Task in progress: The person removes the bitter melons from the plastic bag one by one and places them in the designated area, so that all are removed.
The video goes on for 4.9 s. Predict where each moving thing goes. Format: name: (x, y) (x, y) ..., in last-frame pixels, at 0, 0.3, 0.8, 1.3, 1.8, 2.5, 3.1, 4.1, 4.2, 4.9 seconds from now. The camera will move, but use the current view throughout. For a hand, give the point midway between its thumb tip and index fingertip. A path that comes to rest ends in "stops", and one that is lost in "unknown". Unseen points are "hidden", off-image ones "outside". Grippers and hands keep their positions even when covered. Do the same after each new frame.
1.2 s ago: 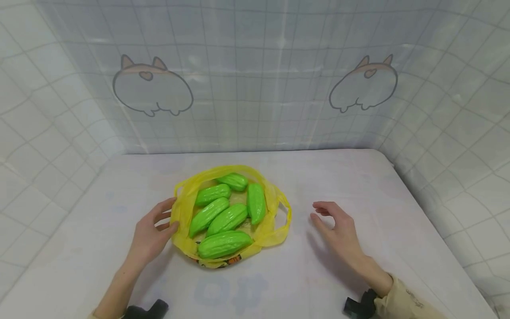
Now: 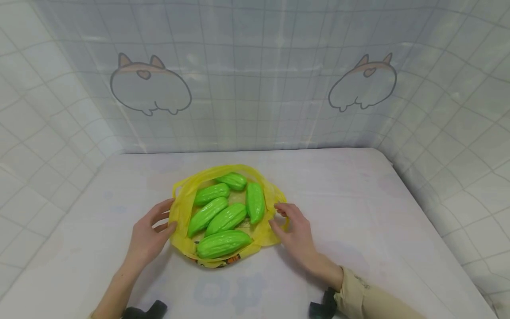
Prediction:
green bitter melon: (255, 202) (255, 202) (255, 202) (254, 203) (256, 202) (258, 202) (263, 202) (275, 202) (276, 201) (289, 197)
right hand: (265, 216) (255, 216) (248, 215) (251, 215) (258, 215) (263, 211) (271, 208) (286, 202) (288, 201) (300, 196)

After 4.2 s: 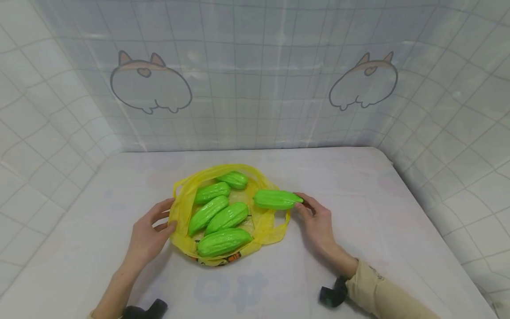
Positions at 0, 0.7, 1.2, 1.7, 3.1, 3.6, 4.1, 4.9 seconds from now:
green bitter melon: (277, 199) (290, 196) (297, 194) (304, 191) (311, 190) stops
right hand: (288, 200) (301, 195) (309, 192) (317, 190) (323, 189) (322, 190) (323, 189) (336, 184)

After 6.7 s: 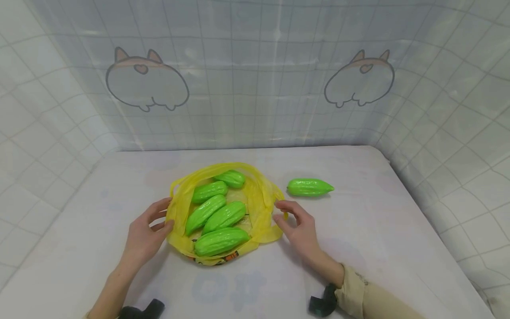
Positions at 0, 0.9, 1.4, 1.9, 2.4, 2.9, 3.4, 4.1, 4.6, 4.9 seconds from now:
green bitter melon: (220, 242) (220, 242) (220, 241) (220, 241) (220, 240) (224, 239) (231, 238) (243, 233) (256, 226) (263, 222)
right hand: (268, 212) (235, 231) (231, 238) (231, 239) (232, 236) (235, 234) (243, 233) (256, 230) (268, 225) (276, 223)

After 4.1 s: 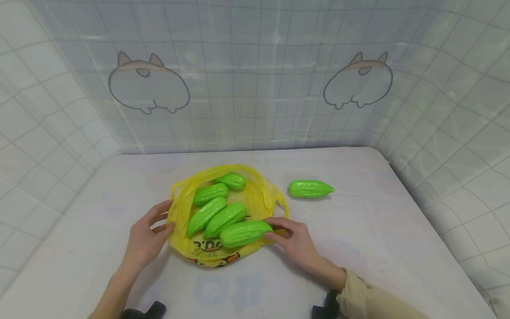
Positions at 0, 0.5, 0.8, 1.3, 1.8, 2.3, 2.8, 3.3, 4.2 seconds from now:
green bitter melon: (245, 234) (257, 227) (264, 223) (278, 218) (289, 213) (297, 209) (307, 205) (312, 204) (312, 207)
right hand: (257, 231) (269, 226) (277, 223) (291, 219) (301, 215) (309, 212) (320, 208) (325, 207) (326, 209)

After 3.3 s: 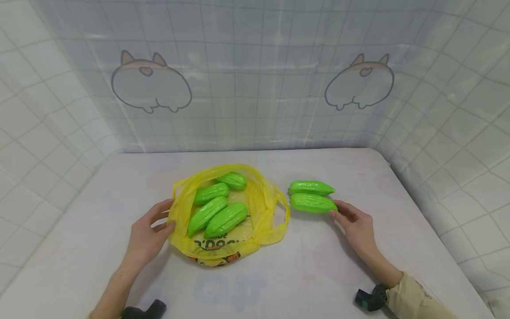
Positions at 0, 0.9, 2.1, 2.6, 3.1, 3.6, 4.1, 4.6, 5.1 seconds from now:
right hand: (326, 208) (326, 209) (325, 209) (330, 203) (312, 209) (288, 215) (263, 219) (249, 219) (241, 216)

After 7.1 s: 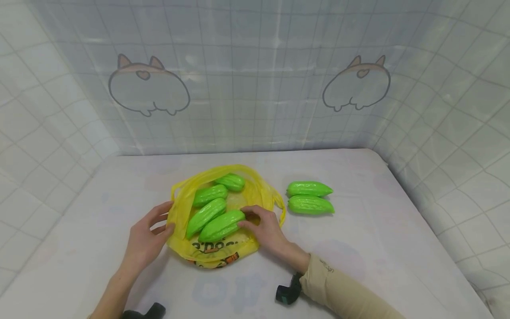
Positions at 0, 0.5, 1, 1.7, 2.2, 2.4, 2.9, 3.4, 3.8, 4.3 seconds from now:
green bitter melon: (222, 226) (228, 226) (240, 223) (259, 219) (273, 218) (280, 218) (298, 217) (308, 221) stops
right hand: (232, 218) (237, 219) (251, 219) (271, 217) (287, 218) (295, 218) (313, 218) (323, 222) stops

